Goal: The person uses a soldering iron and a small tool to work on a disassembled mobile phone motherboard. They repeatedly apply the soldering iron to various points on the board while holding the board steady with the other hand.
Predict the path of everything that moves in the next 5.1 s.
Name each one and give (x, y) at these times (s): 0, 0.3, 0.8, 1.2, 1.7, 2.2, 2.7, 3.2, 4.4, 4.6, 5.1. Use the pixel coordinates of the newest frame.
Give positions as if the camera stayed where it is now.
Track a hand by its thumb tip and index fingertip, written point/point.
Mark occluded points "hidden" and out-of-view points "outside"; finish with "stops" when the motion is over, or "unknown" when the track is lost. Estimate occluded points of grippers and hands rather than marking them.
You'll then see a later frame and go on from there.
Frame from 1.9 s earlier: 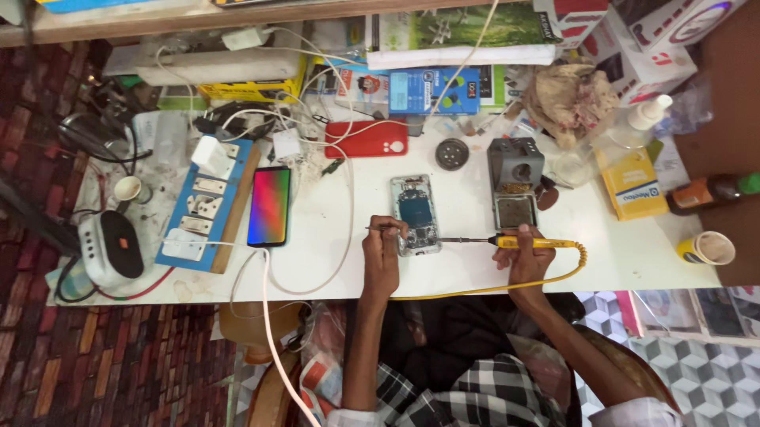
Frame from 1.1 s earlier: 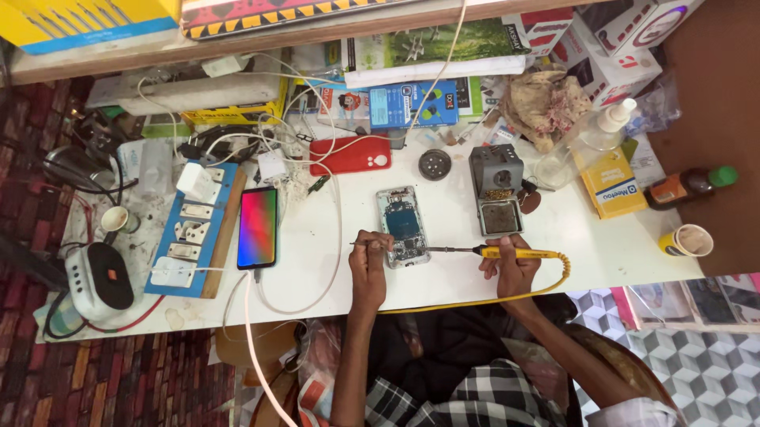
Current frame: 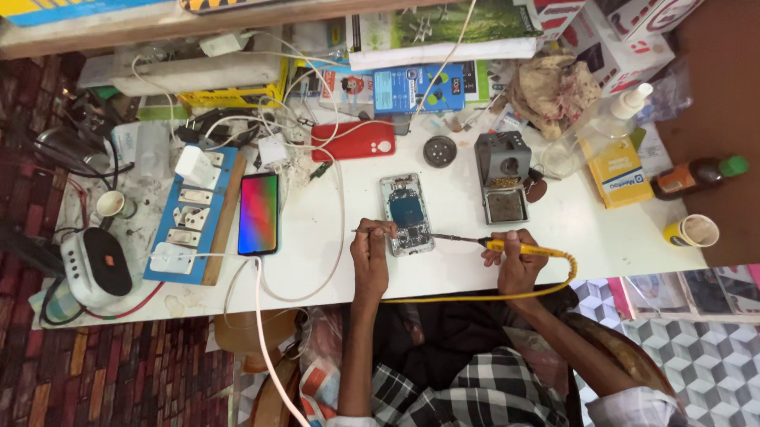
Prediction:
yellow soldering iron: (494, 244) (493, 242) (491, 242) (495, 241) (506, 231) (505, 233) (499, 232) (500, 233) (493, 233) (493, 236) (495, 239)
right hand: (512, 232)/(497, 238) (510, 232)/(496, 236) (507, 231)/(494, 236) (512, 235)/(499, 233) (519, 224)/(510, 225) (520, 222)/(510, 231) (511, 225)/(505, 230) (514, 223)/(508, 231) (505, 222)/(499, 230) (504, 224)/(500, 232) (508, 230)/(504, 238)

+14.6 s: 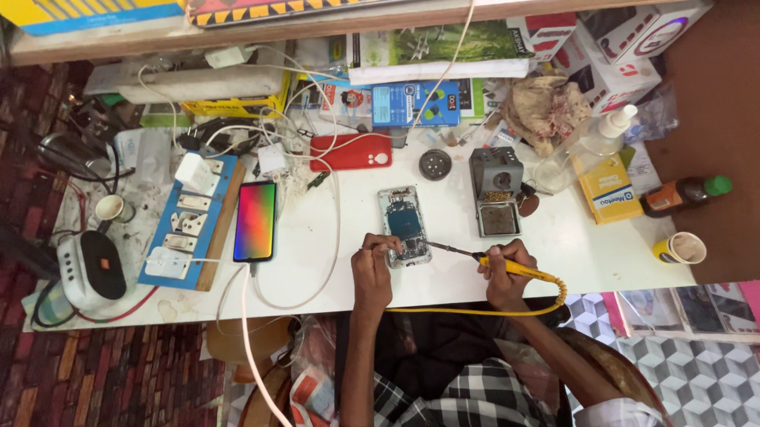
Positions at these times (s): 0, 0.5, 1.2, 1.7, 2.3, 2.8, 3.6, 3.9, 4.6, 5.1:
yellow soldering iron: (484, 260) (483, 255) (479, 257) (479, 258) (481, 252) (492, 249) (522, 248) (510, 249) (501, 239) (501, 239)
disassembled phone with exposed motherboard: (405, 227) (405, 227) (405, 227) (405, 227) (405, 227) (405, 227) (432, 241) (436, 243) (419, 240) (418, 245)
thin metal tweezers: (378, 249) (376, 247) (375, 248) (374, 248) (372, 248) (368, 247) (413, 247) (406, 206) (396, 224) (390, 236)
left hand: (380, 239)/(393, 249) (378, 238)/(390, 246) (376, 239)/(390, 246) (376, 240)/(390, 247) (375, 240)/(389, 248) (367, 241)/(380, 245) (404, 242)/(422, 243) (422, 203)/(418, 208) (422, 237)/(382, 219) (414, 239)/(398, 239)
right hand: (493, 246)/(498, 260) (495, 246)/(499, 257) (490, 246)/(496, 261) (491, 245)/(496, 262) (492, 237)/(493, 253) (505, 235)/(507, 250) (542, 257)/(530, 247) (524, 261)/(515, 245) (501, 245)/(503, 234) (497, 242)/(500, 230)

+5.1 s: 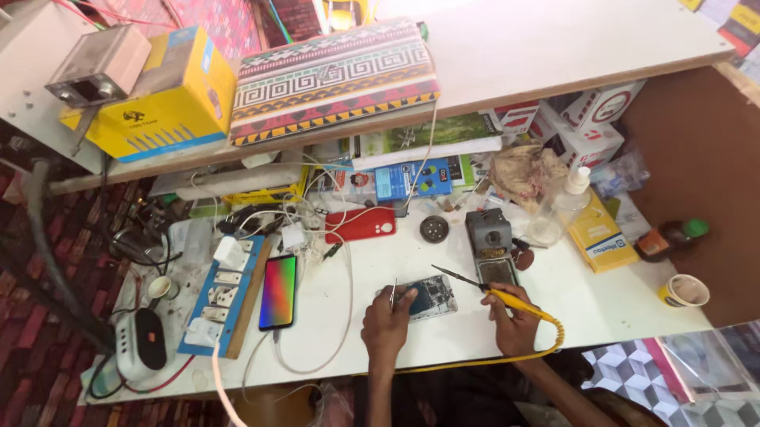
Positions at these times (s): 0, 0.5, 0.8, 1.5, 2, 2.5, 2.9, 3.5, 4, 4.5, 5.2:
yellow soldering iron: (496, 293) (502, 301) (500, 299) (512, 299) stops
thin metal tweezers: (393, 293) (375, 303) (371, 308) (365, 317) (368, 303) (390, 287) (410, 277) (410, 284) (407, 285) stops
left hand: (414, 294)/(402, 296) (401, 309)/(372, 304) (404, 306)/(376, 307) (347, 298)/(353, 300) (349, 292)/(356, 291) (383, 277)/(380, 271) (405, 269)/(412, 275) (410, 279)/(421, 268) (403, 278)/(410, 268) (407, 281)/(420, 276) (407, 283)/(417, 285)
right hand: (493, 295)/(495, 285) (505, 295)/(507, 300) (506, 292)/(508, 301) (524, 290)/(518, 298) (521, 286)/(516, 295) (519, 289)/(515, 298) (520, 291)/(516, 300) stops

